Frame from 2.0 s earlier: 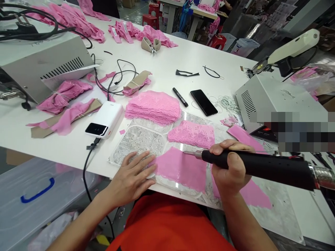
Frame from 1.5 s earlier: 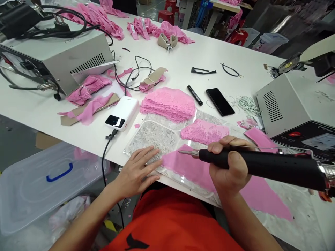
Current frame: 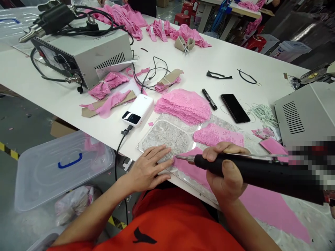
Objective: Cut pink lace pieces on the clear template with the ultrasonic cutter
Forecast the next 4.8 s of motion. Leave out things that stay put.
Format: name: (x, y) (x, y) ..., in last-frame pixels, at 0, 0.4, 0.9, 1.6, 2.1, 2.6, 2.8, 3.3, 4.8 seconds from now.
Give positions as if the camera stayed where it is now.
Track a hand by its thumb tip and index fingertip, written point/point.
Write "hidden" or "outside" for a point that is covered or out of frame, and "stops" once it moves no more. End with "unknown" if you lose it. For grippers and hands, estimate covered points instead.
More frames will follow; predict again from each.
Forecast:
black ultrasonic cutter handpiece: (262, 174) (258, 174) outside outside outside outside outside outside outside
left hand: (170, 175)/(174, 161) (169, 173)/(174, 161) (207, 182)/(219, 181) (248, 196)/(250, 186) (246, 196)/(251, 187) (248, 196)/(249, 186) (246, 195)/(250, 186) (245, 194)/(252, 178) (244, 196)/(248, 177)
right hand: (224, 159)/(227, 155) (218, 158)/(221, 156) outside outside outside outside outside outside outside

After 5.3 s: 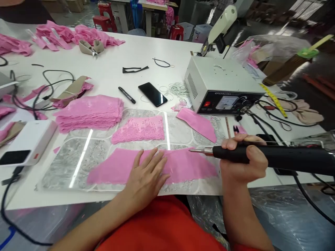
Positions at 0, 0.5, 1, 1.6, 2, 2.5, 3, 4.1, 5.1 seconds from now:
black ultrasonic cutter handpiece: (273, 157) (288, 153) (286, 152) (279, 150) (300, 158) outside outside (311, 171) (288, 165)
left hand: (167, 171)/(170, 158) (173, 166)/(177, 159) (186, 170)/(190, 160) (188, 172)/(190, 160) (182, 172)/(186, 162) (174, 176)/(182, 168) (176, 178)/(182, 168) (174, 178)/(181, 169) (168, 178)/(173, 169)
right hand: (249, 149)/(246, 144) (257, 145)/(256, 141) (255, 144)/(256, 140) (249, 144)/(250, 141) (269, 151)/(268, 146) (298, 174)/(294, 167) (297, 175)/(293, 168) (272, 164)/(275, 159) (263, 160)/(265, 153)

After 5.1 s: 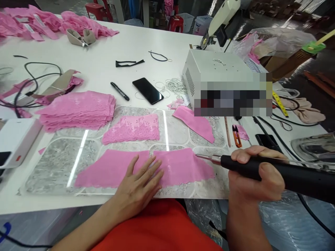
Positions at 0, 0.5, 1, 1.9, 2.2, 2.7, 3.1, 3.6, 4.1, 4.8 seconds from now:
black ultrasonic cutter handpiece: (283, 174) (256, 165) (253, 164) (220, 162) (225, 164) (302, 189) (271, 189) (236, 189) stops
pink lace piece with mesh backing: (113, 169) (113, 169) (113, 169) (113, 169) (113, 169) (113, 169) (113, 169) (123, 174) (125, 174) (67, 83)
pink lace piece with mesh backing: (181, 167) (181, 167) (181, 167) (181, 167) (181, 167) (178, 157) (171, 154) (128, 167) (125, 170) (73, 80)
left hand: (158, 183)/(164, 173) (154, 183)/(159, 171) (155, 184)/(159, 172) (155, 186)/(159, 174) (155, 186)/(158, 175) (202, 191)/(196, 183) (207, 170)/(210, 168) (80, 174)/(87, 174) (78, 193)/(84, 182) (17, 84)/(29, 87)
right hand: (256, 166)/(258, 158) (228, 154)/(231, 149) (224, 153)/(227, 148) (199, 153)/(202, 148) (202, 153)/(205, 147) (286, 169)/(283, 167) unknown

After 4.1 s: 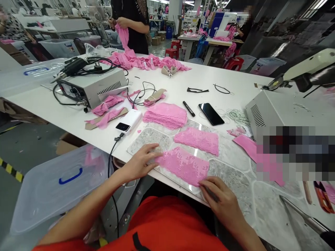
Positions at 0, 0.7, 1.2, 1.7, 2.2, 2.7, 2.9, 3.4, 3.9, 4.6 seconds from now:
pink lace piece with mesh backing: (183, 167) (176, 94) hidden hidden hidden hidden hidden hidden hidden hidden
pink lace piece with mesh backing: (184, 165) (177, 93) (167, 110) stops
pink floral lace piece: hidden hidden hidden (193, 133) (189, 135) (185, 158) (184, 161) (184, 159) (188, 161) (190, 157)
pink floral lace piece: (198, 140) (198, 140) (191, 137) (192, 135) (188, 136) (187, 160) (189, 162) (189, 158) (194, 161) (224, 173)
left hand: (158, 162)/(163, 157) (157, 91)/(157, 92) (172, 134)/(172, 135) (181, 132)/(177, 136) (181, 129)/(179, 133) (165, 155)/(161, 160) (161, 159)/(160, 159) (162, 156)/(160, 161) (161, 158)/(162, 160) (167, 162)/(176, 160)
right hand: (203, 186)/(199, 183) (197, 93)/(196, 94) (199, 133)/(199, 133) (203, 137)/(201, 137) (195, 141)/(194, 139) (205, 176)/(195, 173) (209, 183)/(199, 175) (176, 166)/(172, 169) (165, 156)/(164, 161) (253, 179)/(254, 183)

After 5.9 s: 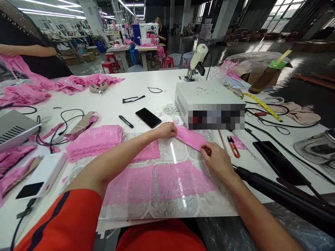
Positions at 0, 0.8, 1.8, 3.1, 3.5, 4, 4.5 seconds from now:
plain pink mesh piece: (189, 137) (189, 140) (184, 180) (182, 182) (179, 184) (181, 179) (181, 179)
plain pink mesh piece: (189, 136) (189, 139) (184, 179) (182, 180) (179, 182) (176, 176) (117, 189)
left hand: (179, 135)/(179, 131) (179, 132)/(177, 132) (164, 188)/(162, 198) (161, 191)/(159, 202) (162, 187)/(161, 194) (157, 192)/(156, 199) (116, 161)/(128, 174)
right hand: (203, 150)/(200, 150) (188, 149)/(191, 144) (210, 189)/(203, 183) (212, 191)/(201, 181) (189, 201)/(185, 184) (204, 178)/(198, 173) (114, 185)/(106, 189)

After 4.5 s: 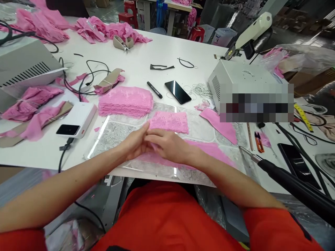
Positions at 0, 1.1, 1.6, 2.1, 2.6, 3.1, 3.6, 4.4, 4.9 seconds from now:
plain pink mesh piece: (210, 151) (210, 151) (210, 151) (210, 151) (211, 154) (210, 154) (211, 154) (212, 157) (213, 158)
plain pink mesh piece: (153, 147) (161, 149) (162, 148) (161, 143) (159, 138) stops
left hand: (150, 123)/(161, 137) (151, 143)/(154, 136) (150, 141)/(152, 135) unknown
right hand: (152, 143)/(143, 144) (188, 164)/(181, 161) (179, 164)/(173, 159) (198, 161)/(193, 157) (243, 171)/(240, 172) (241, 166)/(239, 169) (242, 166)/(239, 165) (248, 174)/(243, 167) (246, 176)/(244, 167)

